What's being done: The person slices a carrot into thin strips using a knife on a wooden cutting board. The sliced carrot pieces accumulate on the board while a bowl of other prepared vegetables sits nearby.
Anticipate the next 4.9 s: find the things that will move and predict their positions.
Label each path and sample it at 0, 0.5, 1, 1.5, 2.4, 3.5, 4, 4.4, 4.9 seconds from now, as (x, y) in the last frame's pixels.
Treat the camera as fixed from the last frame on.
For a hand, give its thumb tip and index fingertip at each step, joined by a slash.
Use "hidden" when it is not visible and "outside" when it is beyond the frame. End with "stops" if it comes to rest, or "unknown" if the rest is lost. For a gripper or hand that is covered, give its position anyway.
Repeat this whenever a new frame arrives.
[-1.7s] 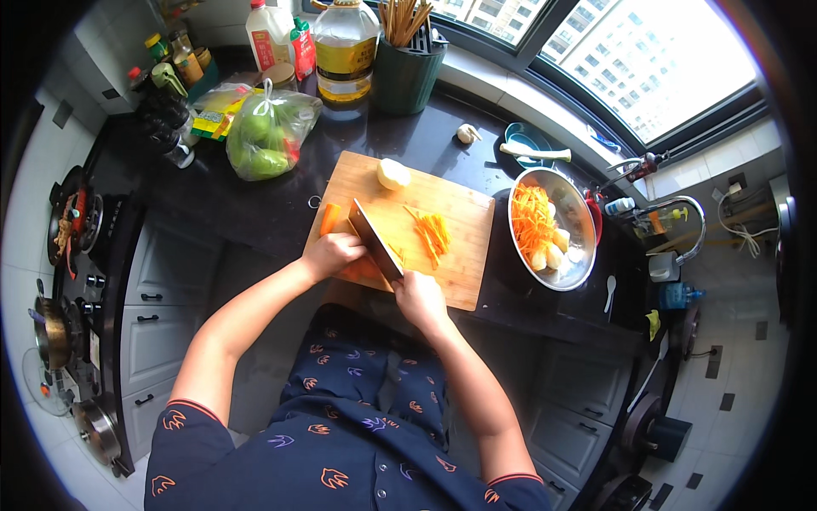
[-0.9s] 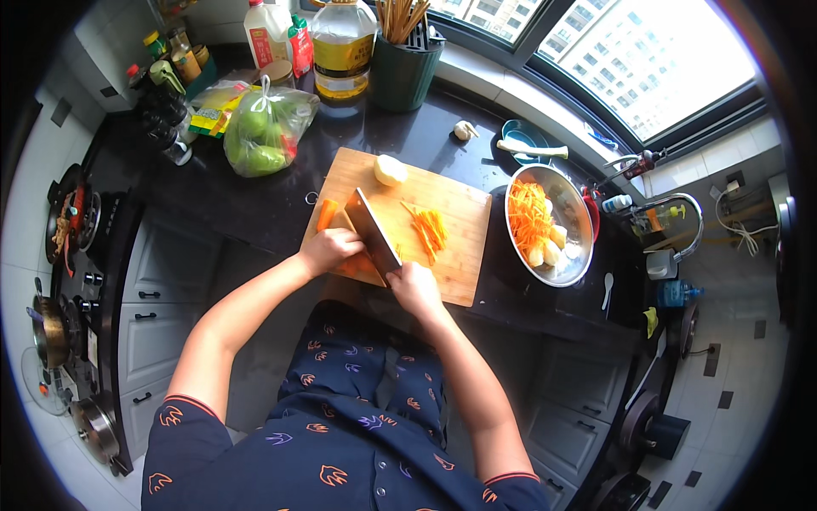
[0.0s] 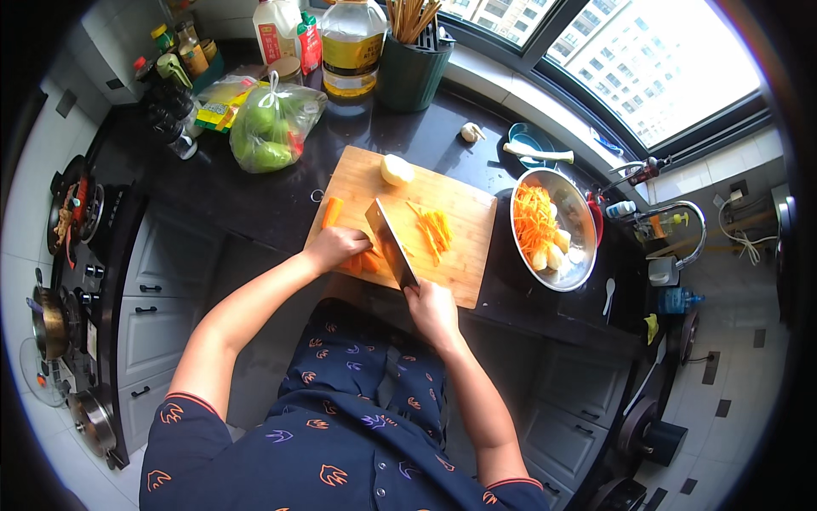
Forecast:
steel cleaver knife: (392, 244) (385, 251) (379, 239) (377, 242) (383, 237) (386, 243) (393, 242) (399, 244) (404, 260)
right hand: (408, 289)/(412, 289) (412, 290)/(416, 291) (404, 278)/(408, 280) (403, 280)/(405, 283) (401, 275)/(409, 277) (407, 283)/(411, 282) (413, 283)/(421, 283) (414, 287)/(419, 287) (418, 306)/(424, 304)

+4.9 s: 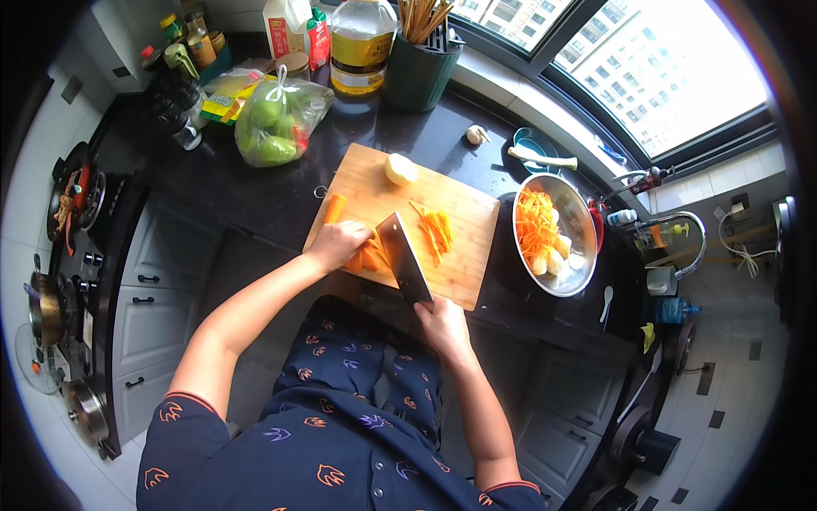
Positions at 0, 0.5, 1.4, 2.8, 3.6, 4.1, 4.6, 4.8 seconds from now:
steel cleaver knife: (405, 259) (425, 262) (410, 264) (401, 253) (403, 249) (407, 254) (408, 256) (401, 251)
left hand: (366, 244)/(366, 240) (358, 231)/(358, 229) (370, 257)/(378, 253) stops
right hand: (417, 306)/(423, 304) (441, 304)/(448, 306) (428, 305)/(434, 306) (420, 295)/(425, 294) (419, 291)/(424, 292) (421, 298)/(427, 299) (421, 302)/(428, 302) (415, 297)/(422, 297)

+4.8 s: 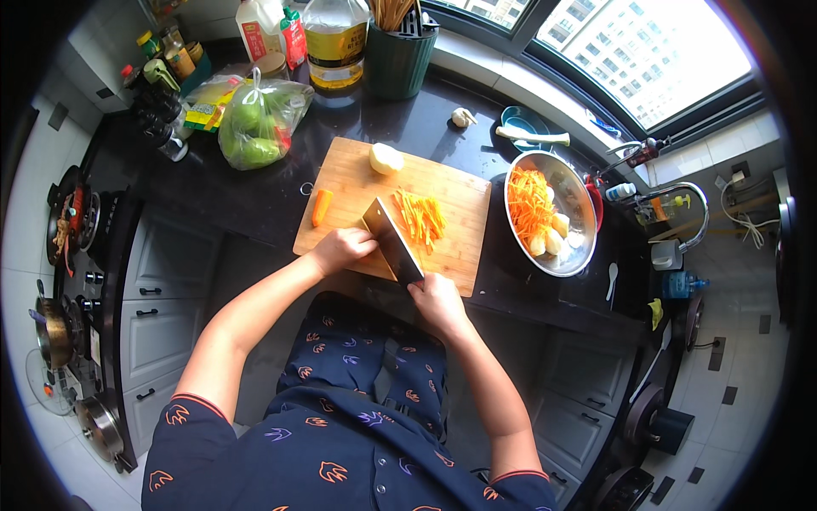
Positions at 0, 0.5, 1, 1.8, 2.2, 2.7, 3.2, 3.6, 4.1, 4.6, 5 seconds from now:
steel cleaver knife: (393, 241) (405, 237) (424, 234) (399, 248) (398, 247) (408, 242) (389, 252) (386, 248) (373, 261) (365, 247) (368, 255)
left hand: (366, 249)/(370, 246) (359, 219)/(358, 211) (340, 268)/(351, 244) (348, 257)/(351, 238) (353, 253)/(358, 241) (365, 251)/(371, 241) (355, 252)/(364, 243) (361, 247)/(367, 241) (349, 252)/(357, 248) stops
right hand: (410, 287)/(418, 287) (416, 284)/(421, 282) (432, 278)/(435, 281) (411, 293)/(416, 290) (414, 290)/(420, 291) (425, 286)/(431, 286) (418, 289)/(420, 285) (416, 288)/(416, 286) (410, 312)/(411, 291) (404, 294)/(405, 279) (406, 304)/(407, 283)

